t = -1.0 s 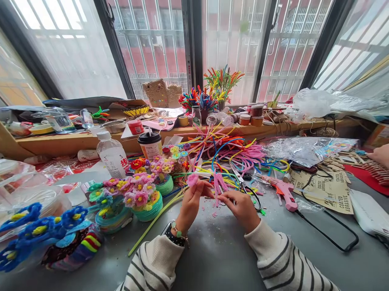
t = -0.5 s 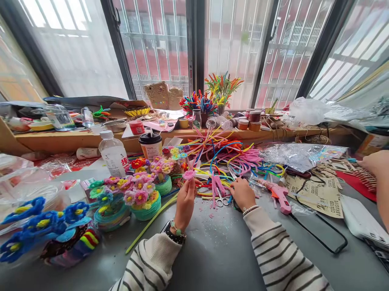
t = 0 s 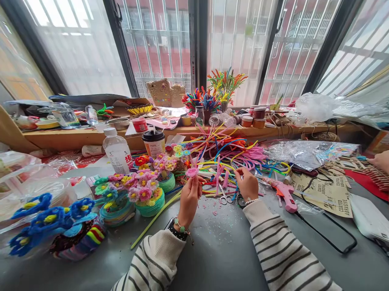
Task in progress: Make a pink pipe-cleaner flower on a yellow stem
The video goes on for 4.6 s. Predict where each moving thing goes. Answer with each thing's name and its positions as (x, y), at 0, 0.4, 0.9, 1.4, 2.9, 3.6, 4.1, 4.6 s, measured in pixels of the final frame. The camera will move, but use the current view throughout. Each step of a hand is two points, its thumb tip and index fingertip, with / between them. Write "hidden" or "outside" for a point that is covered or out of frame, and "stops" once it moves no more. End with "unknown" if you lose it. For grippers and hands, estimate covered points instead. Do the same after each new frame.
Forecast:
pink pipe-cleaner flower: (192, 172) (191, 172) (191, 173) (209, 198) (201, 182) (196, 175) (206, 177) (212, 183)
yellow pipe cleaner: (234, 169) (249, 146) (235, 150) (241, 158) (237, 157) (235, 167) (234, 168) (232, 181)
left hand: (197, 178)/(204, 183) (196, 177)/(203, 180) (196, 178)/(202, 182) (210, 202)/(207, 202) (196, 189)/(196, 191) (195, 183)/(193, 183) (215, 192)/(210, 192) (222, 205)/(215, 203)
right hand: (236, 172)/(235, 173) (244, 167)/(244, 167) (240, 166)/(240, 167) (252, 167)/(249, 164) (242, 169)/(244, 166) (234, 170)/(234, 172) (221, 184)/(222, 186) (233, 177)/(233, 177)

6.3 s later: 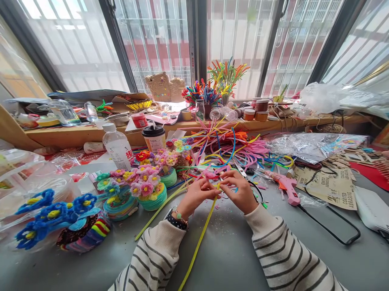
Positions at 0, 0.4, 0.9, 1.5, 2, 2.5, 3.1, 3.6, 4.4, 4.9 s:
yellow pipe cleaner: (199, 241) (195, 239) (199, 237) (195, 237) (214, 238) (211, 239) (206, 239) (207, 234) (205, 237) (200, 225)
left hand: (221, 191)/(214, 192) (221, 194)/(207, 193) (220, 189)/(213, 191) (221, 192)/(207, 191) (224, 193)/(213, 193) (224, 191)/(209, 191) (224, 192)/(208, 192) (218, 188)/(203, 188) stops
right hand: (222, 185)/(220, 186) (227, 189)/(224, 191) (224, 184)/(222, 183) (224, 181)/(227, 190) (220, 182)/(223, 190) (225, 175)/(228, 188) (220, 181)/(223, 190) (240, 180)/(246, 185) (245, 189)/(249, 187) (246, 181)/(248, 186)

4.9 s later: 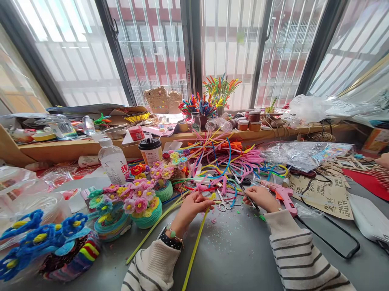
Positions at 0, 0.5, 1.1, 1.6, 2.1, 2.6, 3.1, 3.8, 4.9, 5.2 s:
pink pipe-cleaner flower: (202, 188) (200, 186) (189, 180) (187, 180) (188, 180) (186, 179) (180, 179) (185, 180) (194, 182) (195, 184)
yellow pipe cleaner: (196, 244) (197, 244) (186, 239) (188, 236) (190, 236) (188, 238) (185, 237) (183, 239) (180, 250) (180, 250)
large black-handled scissors: (245, 192) (237, 187) (225, 191) (222, 200) (223, 201) (218, 199) (218, 202) (219, 204) (222, 212) (222, 212)
left hand: (213, 202)/(199, 204) (212, 200)/(197, 201) (203, 190)/(195, 195) (201, 189)/(199, 189) (202, 189)/(199, 189) (200, 187)/(198, 188) (196, 185)/(194, 186) (201, 189)/(192, 194) (203, 195)/(193, 199) (203, 196)/(192, 199)
right hand: (243, 193)/(246, 199) (238, 189)/(238, 190) (235, 196)/(228, 201) (230, 208)/(223, 209) (224, 217)/(221, 209) (231, 209)/(220, 208) (228, 216)/(222, 214) (228, 221)/(227, 220) (232, 218)/(231, 232) (229, 221)/(233, 233)

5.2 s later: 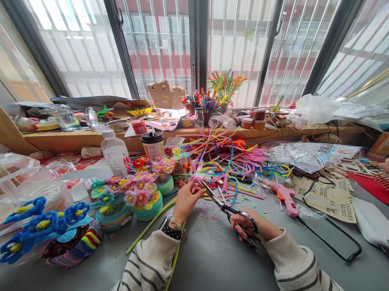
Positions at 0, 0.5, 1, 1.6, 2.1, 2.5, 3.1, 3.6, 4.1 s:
yellow pipe cleaner: (179, 242) (179, 245) (179, 246) (179, 243) (179, 246) (178, 251) (180, 249) (184, 245) (184, 244)
large black-handled scissors: (224, 208) (223, 208) (224, 207) (222, 205) (224, 207) (225, 208) (246, 192) (250, 192) (251, 194)
right hand: (229, 217)/(232, 229) (230, 218)/(236, 227) (232, 215)/(237, 228) (232, 216)/(235, 227) (234, 215)/(235, 228) (231, 221)/(239, 228) (247, 201)/(249, 203) (253, 199)/(249, 196) (212, 187)/(209, 187)

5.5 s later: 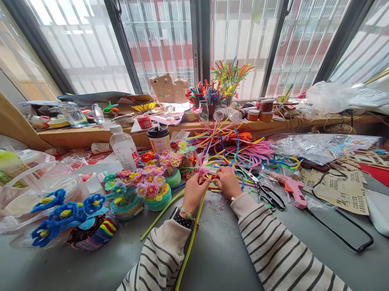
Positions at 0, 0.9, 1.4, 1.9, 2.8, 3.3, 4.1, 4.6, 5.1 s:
yellow pipe cleaner: (193, 234) (199, 233) (199, 226) (229, 173) (245, 153) (242, 162) stops
left hand: (211, 180)/(203, 185) (217, 184)/(209, 185) (221, 188)/(208, 187) (219, 187)/(205, 186) (214, 179)/(207, 182) (217, 182)/(209, 183) (216, 186)/(210, 187) stops
right hand: (216, 179)/(216, 179) (218, 181)/(218, 183) (219, 180)/(221, 182) (261, 161)/(262, 165) (265, 162)/(266, 166) (230, 173)/(229, 173) (217, 185)/(214, 186) (218, 187)/(217, 189) (218, 188)/(218, 189)

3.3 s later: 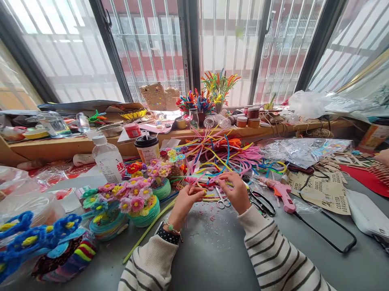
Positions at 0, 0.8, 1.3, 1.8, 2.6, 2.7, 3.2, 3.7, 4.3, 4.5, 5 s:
pink pipe-cleaner flower: (193, 180) (199, 182) (201, 183) (200, 182) (198, 180) (199, 181) (200, 181) (203, 183) stops
right hand: (220, 182)/(219, 182) (208, 195)/(205, 196) (209, 196)/(208, 198) (209, 197)/(209, 198) (208, 192)/(209, 195) (210, 190)/(211, 197) (209, 189)/(212, 195) stops

